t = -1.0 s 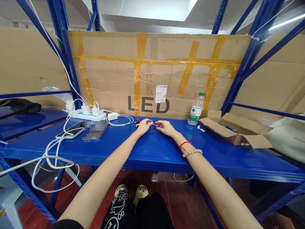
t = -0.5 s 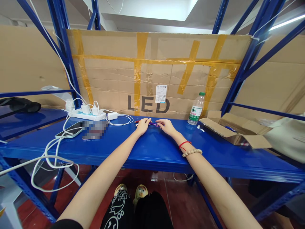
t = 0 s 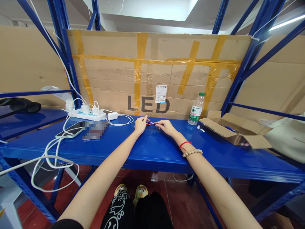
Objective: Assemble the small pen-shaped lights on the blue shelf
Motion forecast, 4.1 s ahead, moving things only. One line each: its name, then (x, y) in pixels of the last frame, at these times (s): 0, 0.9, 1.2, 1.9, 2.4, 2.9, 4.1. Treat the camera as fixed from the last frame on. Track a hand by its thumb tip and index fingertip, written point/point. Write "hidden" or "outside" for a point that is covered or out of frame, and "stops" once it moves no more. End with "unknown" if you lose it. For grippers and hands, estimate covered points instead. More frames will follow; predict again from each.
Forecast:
left hand: (148, 115)/(150, 121) (152, 122)/(153, 126) (154, 123)/(153, 129) (155, 122)/(155, 126) (156, 122)/(156, 126) (158, 125)/(157, 128) (155, 125)/(156, 127)

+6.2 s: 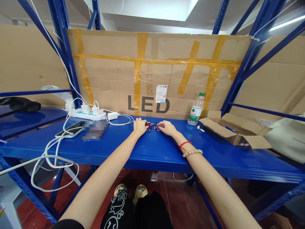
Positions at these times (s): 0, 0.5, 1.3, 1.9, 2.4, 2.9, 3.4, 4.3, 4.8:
left hand: (149, 125)/(147, 125) (151, 121)/(153, 121) (155, 120)/(150, 128) (152, 120)/(152, 125) (152, 122)/(152, 126) (154, 122)/(153, 127) (154, 122)/(153, 127) (158, 125)/(155, 126) (152, 125)/(150, 126)
right hand: (160, 127)/(156, 126) (156, 125)/(155, 121) (157, 121)/(153, 120) (154, 126)/(152, 125) (156, 124)/(153, 121) (155, 127)/(155, 127) (155, 126)/(156, 128) (156, 121)/(152, 122) (159, 125)/(159, 128)

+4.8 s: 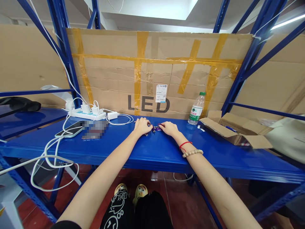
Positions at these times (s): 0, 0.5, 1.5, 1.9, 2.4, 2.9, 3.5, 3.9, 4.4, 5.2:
dark blue pen-shaped light: (149, 125) (146, 128) (147, 124) (147, 118) (152, 120) (154, 120) (155, 122) (155, 120) (155, 122) (153, 120)
left hand: (152, 124)/(150, 126) (148, 120)/(147, 126) (146, 124)/(144, 124) (147, 119)/(149, 117) (151, 120)/(154, 117) (153, 118)/(153, 123) (153, 119)/(154, 124) (153, 119)/(154, 124) (155, 121)/(156, 124) (155, 122)/(155, 120)
right hand: (159, 125)/(159, 128) (160, 127)/(160, 126) (147, 136)/(147, 134) (150, 132)/(150, 132) (154, 122)/(156, 119) (154, 121)/(154, 121) (154, 124)/(154, 125) (155, 121)/(154, 123) (158, 116)/(155, 117) (156, 117)/(155, 120)

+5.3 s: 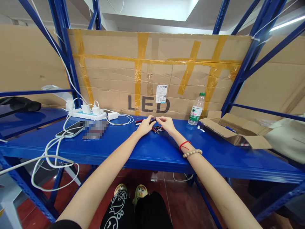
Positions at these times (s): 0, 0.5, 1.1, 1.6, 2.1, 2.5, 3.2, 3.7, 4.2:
dark blue pen-shaped light: (153, 120) (154, 120) (148, 122) (146, 124) (146, 126) (146, 126) (146, 126) (146, 126) hidden
slim white pen part: (138, 124) (138, 124) hidden hidden hidden hidden (135, 124) (143, 120) (151, 119)
left hand: (156, 122)/(156, 120) (155, 120)/(157, 121) (148, 123)/(149, 122) (145, 125)/(147, 123) (141, 120)/(143, 122) (144, 122)/(143, 123) (146, 124)/(141, 125) (144, 118)/(143, 123) (152, 116)/(152, 122)
right hand: (156, 118)/(155, 119) (158, 117)/(156, 118) (158, 127)/(158, 127) (159, 127)/(158, 126) (157, 126)/(157, 127) (157, 126)/(157, 127) (158, 126)/(157, 127) (157, 125)/(157, 125) (154, 123)/(153, 120)

